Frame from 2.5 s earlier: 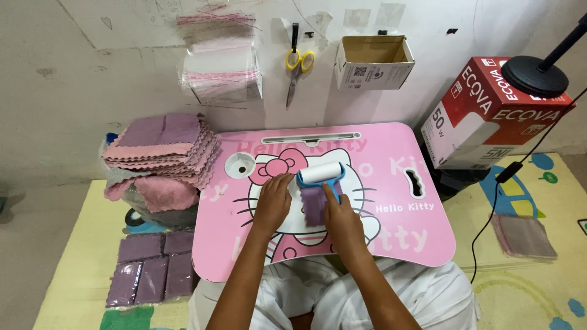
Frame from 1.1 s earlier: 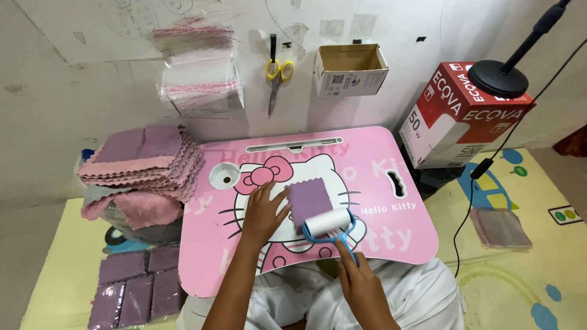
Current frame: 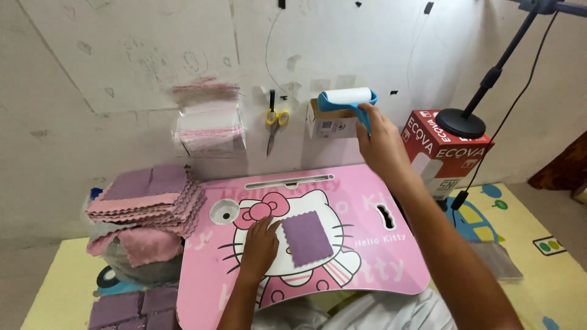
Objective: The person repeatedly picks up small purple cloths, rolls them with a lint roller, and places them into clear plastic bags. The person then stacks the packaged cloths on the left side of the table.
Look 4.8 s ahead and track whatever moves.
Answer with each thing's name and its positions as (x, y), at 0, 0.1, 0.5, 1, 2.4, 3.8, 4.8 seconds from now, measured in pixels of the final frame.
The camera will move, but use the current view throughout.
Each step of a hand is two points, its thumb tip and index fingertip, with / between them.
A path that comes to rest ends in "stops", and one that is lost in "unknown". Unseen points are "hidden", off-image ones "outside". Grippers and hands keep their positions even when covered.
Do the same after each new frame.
blue lint roller: (352, 105) (347, 108) (343, 119) stops
left hand: (274, 235)/(280, 222) (274, 236)/(279, 222) (273, 235)/(278, 223) (275, 237)/(280, 224) (288, 218)/(288, 215) (280, 242)/(288, 231) (280, 234)/(285, 215)
right hand: (358, 125)/(359, 104) (356, 122)/(355, 106) (337, 100)/(342, 104) (333, 207)/(330, 204) (321, 209)/(317, 205) (317, 267)/(316, 262) (367, 119)/(384, 102)

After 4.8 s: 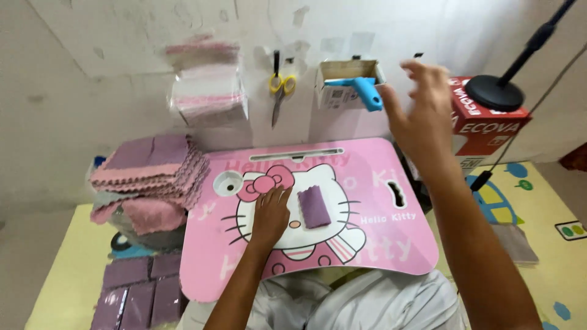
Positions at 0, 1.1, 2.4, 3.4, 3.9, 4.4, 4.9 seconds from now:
blue lint roller: (359, 87) (338, 169) (317, 197) (319, 202) (332, 225) (321, 205) (344, 226)
right hand: (380, 85)/(403, 65) (351, 198)/(348, 176) (323, 218)/(321, 198) (329, 225)/(324, 204) (344, 250)/(341, 226) (331, 231)/(327, 208) (359, 256)/(357, 231)

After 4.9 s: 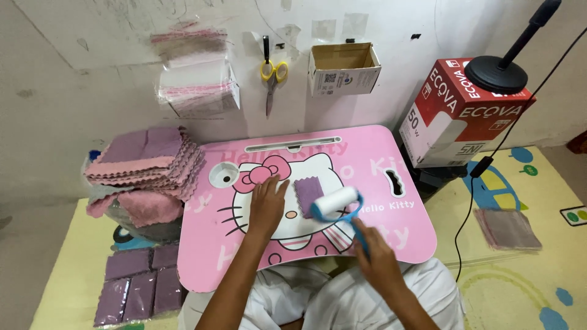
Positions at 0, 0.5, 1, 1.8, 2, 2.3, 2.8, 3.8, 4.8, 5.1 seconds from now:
blue lint roller: (342, 214) (381, 180) (380, 180) (362, 183) (327, 189) (311, 187) (328, 221) (327, 216) (346, 199) (369, 98)
left hand: (277, 198)/(287, 181) (316, 199)/(323, 199) (317, 186)/(325, 186) (283, 200)/(285, 195) (280, 198)/(281, 192) stops
right hand: (356, 244)/(354, 218) (381, 205)/(388, 188) (381, 206)/(388, 189) (367, 208)/(372, 188) (335, 214)/(333, 195) (317, 211)/(314, 191) (336, 251)/(335, 224) (335, 243)/(332, 218) (356, 231)/(353, 210) (372, 135)/(383, 106)

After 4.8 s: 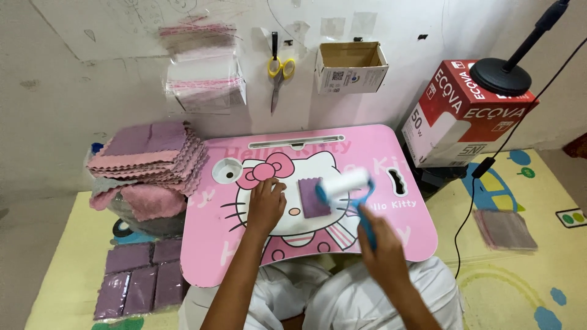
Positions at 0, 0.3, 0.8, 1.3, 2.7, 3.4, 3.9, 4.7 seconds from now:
blue lint roller: (350, 196) (377, 96) (356, 58) (363, 69) stops
clear plastic bag: hidden hidden hidden hidden (198, 100) (272, 165) (298, 180) (297, 191)
left hand: (280, 194)/(284, 188) (281, 194)/(284, 189) (281, 193)/(283, 188) (282, 193)/(285, 187) (163, 102)/(158, 89) (261, 157)/(254, 153) (279, 178)/(277, 177) (285, 188)/(282, 188)
right hand: (360, 228)/(358, 207) (380, 132)/(391, 104) (364, 71)/(366, 53) (406, 64)/(398, 67) (227, 93)/(224, 93) (294, 144)/(294, 134) (323, 180)/(322, 166) (317, 201)/(316, 175)

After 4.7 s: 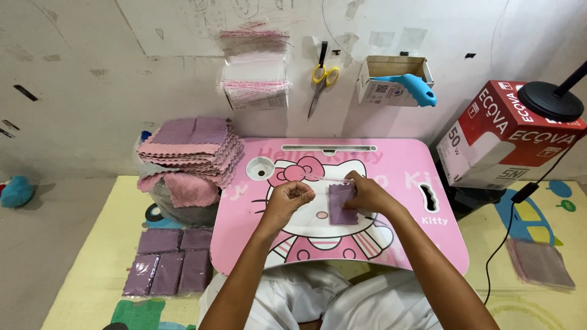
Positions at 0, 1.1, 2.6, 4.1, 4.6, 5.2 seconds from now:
small purple cloth: (342, 204) (349, 178) (346, 212) (349, 213) (342, 216) (345, 200)
clear plastic bag: (327, 197) (339, 212) (344, 216) (347, 216) (342, 216) (338, 202)
left hand: (317, 192)/(313, 192) (331, 201)/(326, 197) (331, 202)/(333, 196) (337, 202)/(339, 191) (337, 200)/(340, 189) (320, 189)/(320, 182)
right hand: (343, 209)/(345, 184) (352, 179)/(365, 154) (345, 211)/(352, 190) (342, 204)/(348, 186) (339, 208)/(344, 189) (349, 201)/(356, 194)

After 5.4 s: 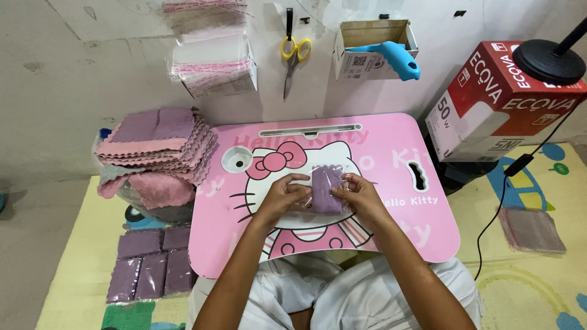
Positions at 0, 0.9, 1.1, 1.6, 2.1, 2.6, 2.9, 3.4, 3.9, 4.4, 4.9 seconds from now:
small purple cloth: (327, 190) (316, 193) (317, 193) (310, 184) (312, 181) (319, 194) (319, 193) (321, 197) stops
clear plastic bag: (327, 190) (327, 193) (326, 193) (322, 181) (317, 176) (320, 184) (320, 182) (322, 185) (321, 182) (322, 191) (321, 198)
left hand: (311, 192)/(309, 178) (320, 195)/(315, 182) (322, 196)/(316, 183) (316, 186)/(308, 174) (311, 180)/(300, 173) (305, 183)/(305, 176) (300, 177)/(302, 172) (301, 177)/(301, 171) (303, 183)/(298, 168) (300, 184)/(301, 178) (299, 191)/(300, 186)
right hand: (332, 191)/(338, 179) (332, 198)/(338, 175) (330, 199)/(337, 175) (355, 170)/(351, 159) (338, 183)/(337, 177) (342, 182)/(342, 170) (341, 184)/(341, 176) (340, 182)/(340, 176) (339, 181)/(340, 168) (344, 183)/(343, 174) (347, 188)/(348, 184)

